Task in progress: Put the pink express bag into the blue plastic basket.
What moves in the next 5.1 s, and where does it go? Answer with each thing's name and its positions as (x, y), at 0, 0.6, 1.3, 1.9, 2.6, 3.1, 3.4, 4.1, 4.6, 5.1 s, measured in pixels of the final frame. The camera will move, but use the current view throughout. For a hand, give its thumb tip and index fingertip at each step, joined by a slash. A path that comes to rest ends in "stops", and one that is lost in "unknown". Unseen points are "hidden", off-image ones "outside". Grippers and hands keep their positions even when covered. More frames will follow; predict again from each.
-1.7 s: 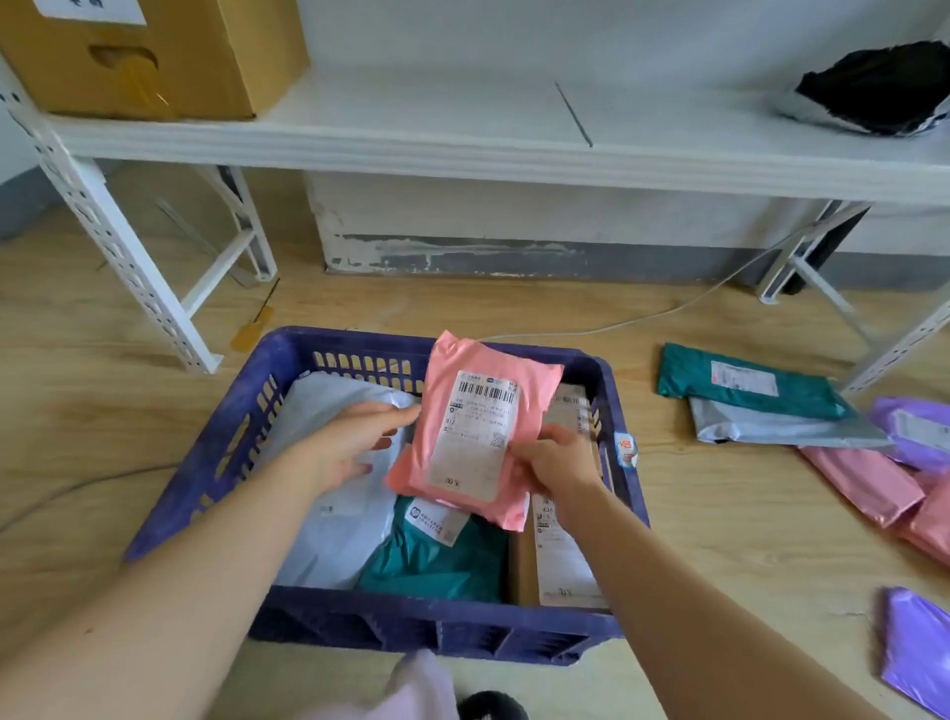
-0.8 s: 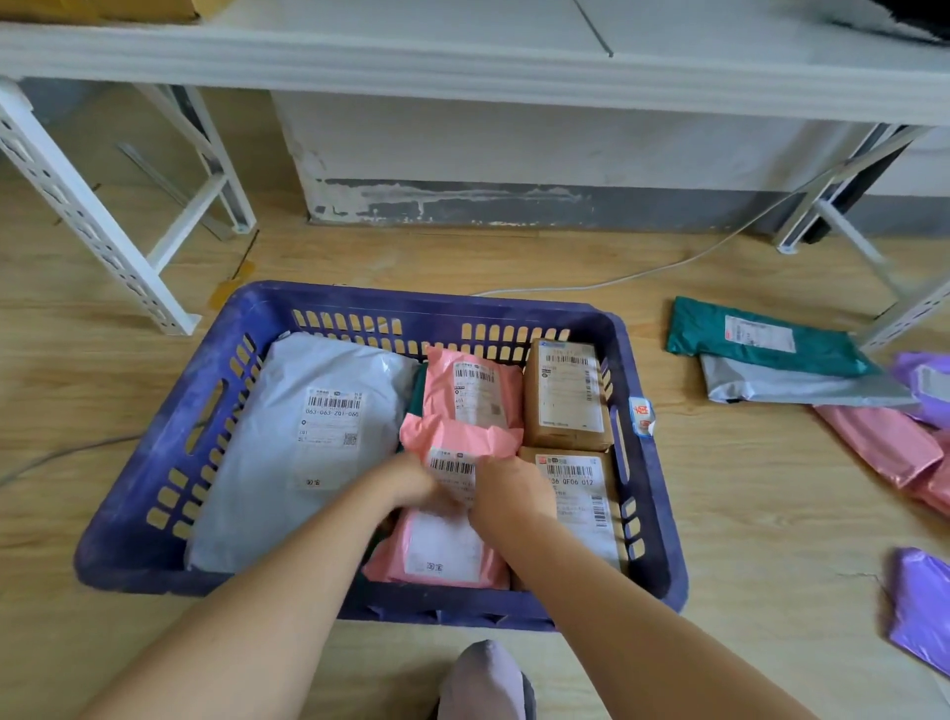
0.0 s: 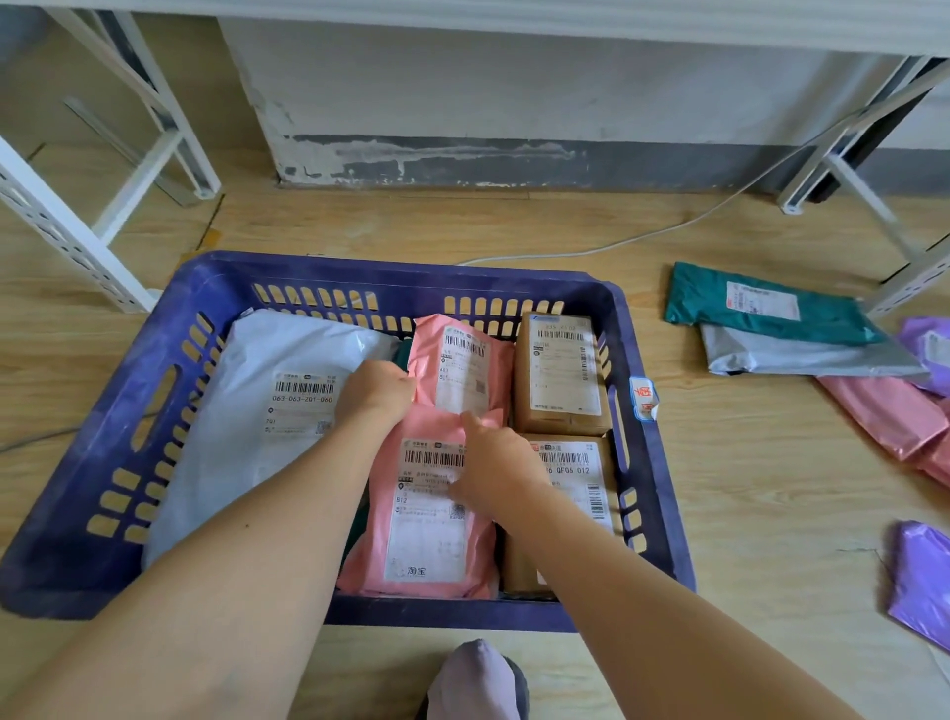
pink express bag: (426, 505) (433, 502) (428, 514) (444, 497) stops
purple express bag: (925, 582) (925, 582) (925, 582) (925, 582) (925, 582) (925, 582) (925, 582) (925, 582) (943, 591) (901, 535)
left hand: (407, 376)/(411, 390) (441, 451)/(417, 393) (424, 548)/(418, 415) (427, 503)/(417, 376) (769, 440)/(760, 340) outside outside (865, 567)/(886, 525) (865, 563)/(877, 512) (938, 535)/outside
right hand: (454, 481)/(462, 413) (442, 519)/(457, 413) (455, 522)/(460, 441) (506, 442)/(492, 429) (894, 477)/(855, 440) outside outside (890, 622)/(881, 585) (897, 626)/(906, 616) outside

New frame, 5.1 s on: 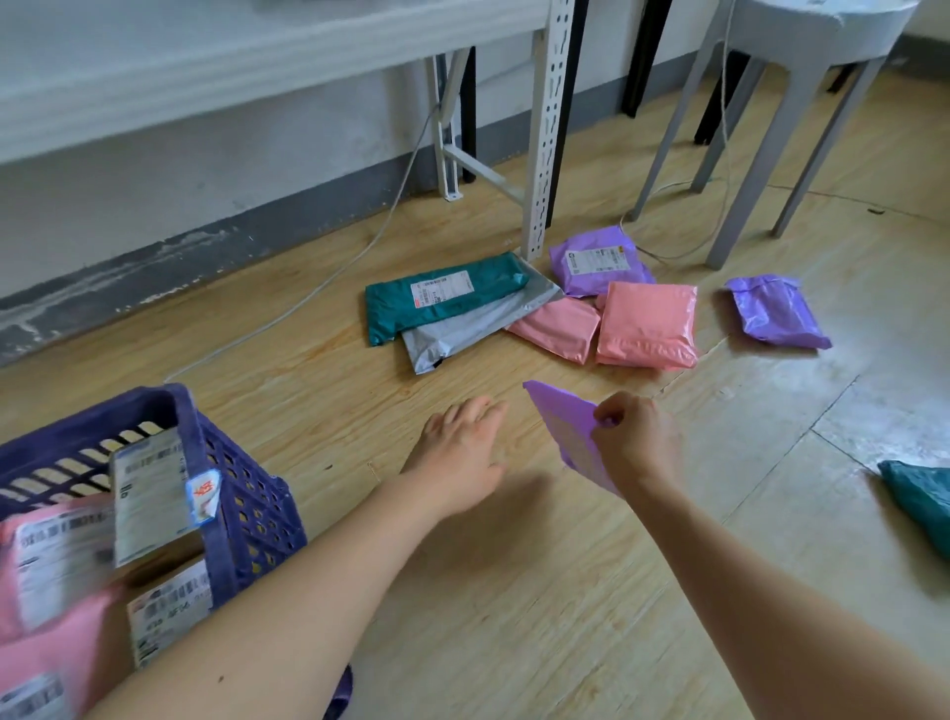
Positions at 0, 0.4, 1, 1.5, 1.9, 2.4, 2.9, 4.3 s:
purple express bag: (576, 434) (495, 409) (60, 479) outside outside outside outside outside
left hand: (510, 457)/(510, 388) (425, 442)/(407, 334) (43, 423)/(61, 444) outside outside outside outside outside
right hand: (609, 430)/(591, 413) (537, 368)/(509, 353) (52, 373)/outside (66, 438)/(120, 355) outside outside outside outside

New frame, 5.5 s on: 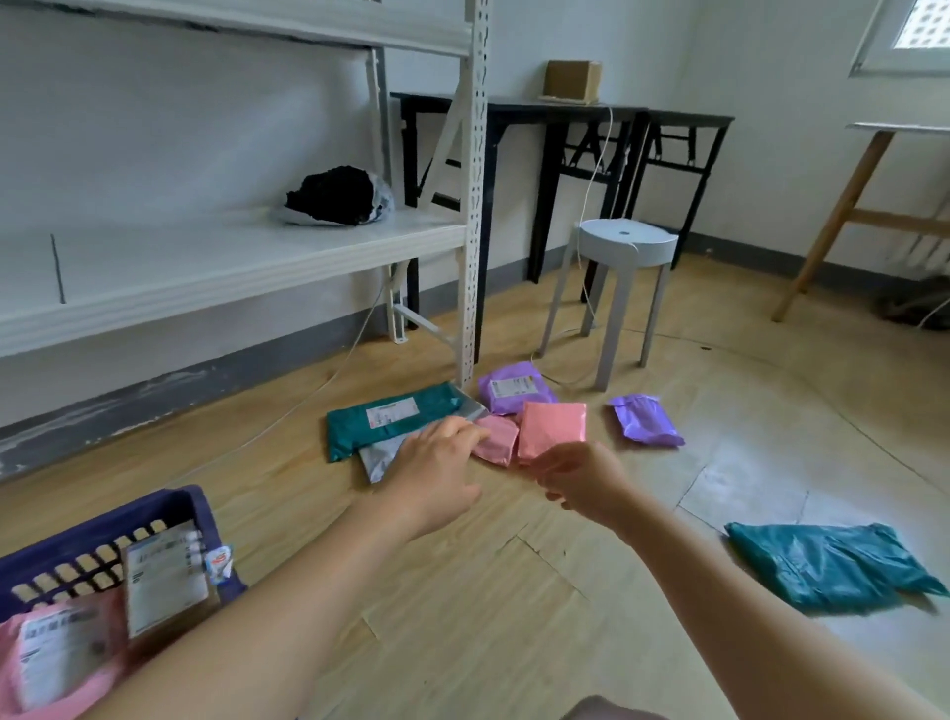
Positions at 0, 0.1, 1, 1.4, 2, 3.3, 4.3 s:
pink express bag: (551, 429) (551, 429) (551, 429) (551, 429) (540, 447) (223, 462) outside
left hand: (484, 475)/(494, 421) (509, 468)/(518, 419) (537, 456)/(541, 428) (522, 461)/(520, 435) (507, 467)/(499, 428) (126, 443)/(128, 433) outside
right hand: (552, 482)/(529, 477) (569, 481)/(549, 471) (578, 458)/(586, 450) (564, 444)/(587, 442) (555, 444)/(560, 449) (274, 451)/(266, 426) outside

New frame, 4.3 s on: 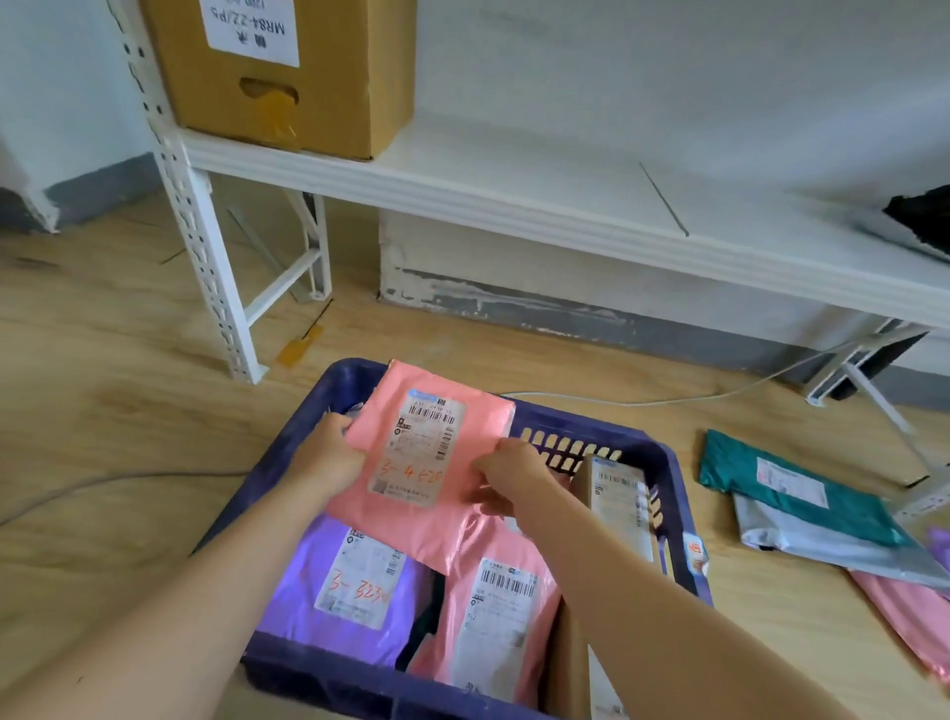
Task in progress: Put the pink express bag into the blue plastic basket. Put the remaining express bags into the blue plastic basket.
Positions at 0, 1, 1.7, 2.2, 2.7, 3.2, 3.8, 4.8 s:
pink express bag: (420, 457) (401, 469) (393, 482) (357, 475) stops
left hand: (349, 447)/(353, 458) (380, 471)/(353, 430) (398, 535)/(397, 458) (539, 462)/(538, 423) (836, 520)/(839, 476) (944, 531)/(940, 488) outside outside
right hand: (483, 472)/(478, 460) (441, 488)/(428, 464) (445, 551)/(457, 481) (591, 474)/(591, 450) (886, 550)/(862, 532) outside outside unknown

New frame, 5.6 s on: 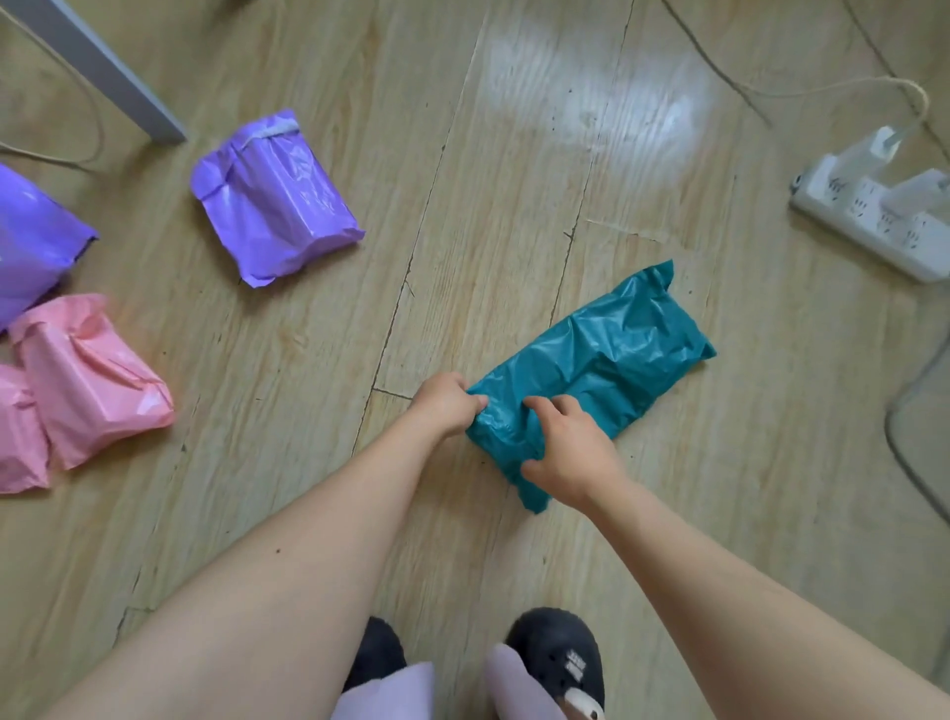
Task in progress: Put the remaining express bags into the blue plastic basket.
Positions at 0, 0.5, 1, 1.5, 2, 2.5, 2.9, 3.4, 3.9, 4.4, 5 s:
teal express bag: (591, 374) (435, 358) hidden hidden hidden hidden hidden outside outside outside outside
left hand: (484, 395)/(472, 403) (287, 292)/(259, 318) unknown
right hand: (526, 459)/(526, 395) outside/(452, 263) unknown

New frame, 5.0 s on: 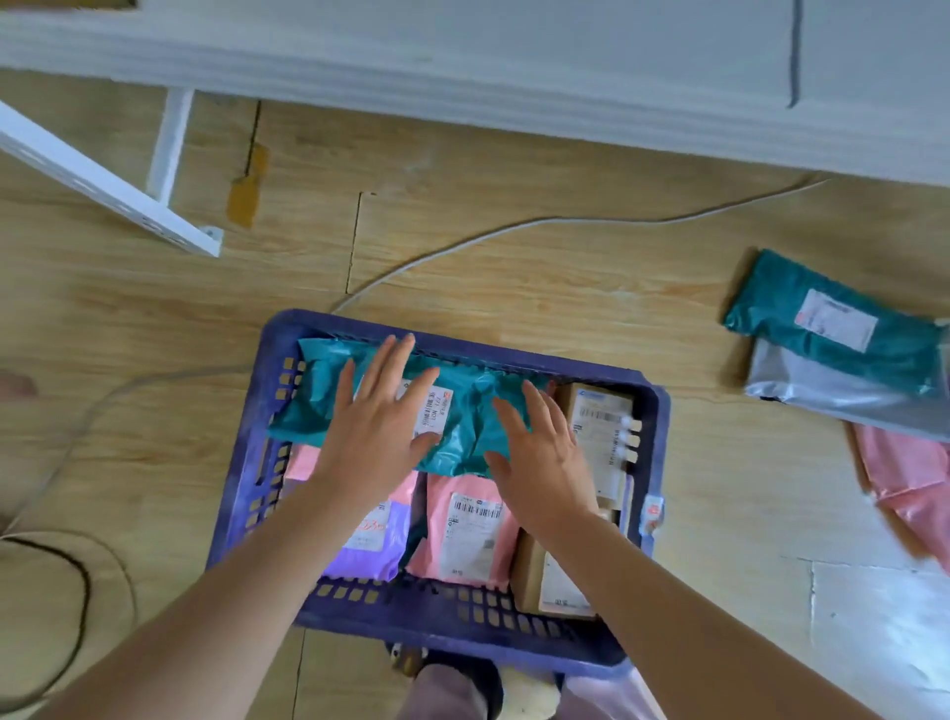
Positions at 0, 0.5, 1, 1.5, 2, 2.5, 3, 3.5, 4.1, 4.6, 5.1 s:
teal express bag: (834, 322) (834, 322) (834, 322) (834, 322) (834, 322) (821, 319) (818, 324) outside outside (809, 438) (384, 521)
left hand: (422, 450)/(419, 379) (628, 479)/(684, 361) outside outside outside (903, 357)/(907, 320) (863, 348)/(842, 317) outside outside outside (255, 699)/(344, 560)
right hand: (487, 440)/(496, 382) (878, 493)/(843, 394) outside outside outside (937, 378)/(939, 375) (922, 361)/(932, 382) outside outside outside (530, 606)/(523, 585)

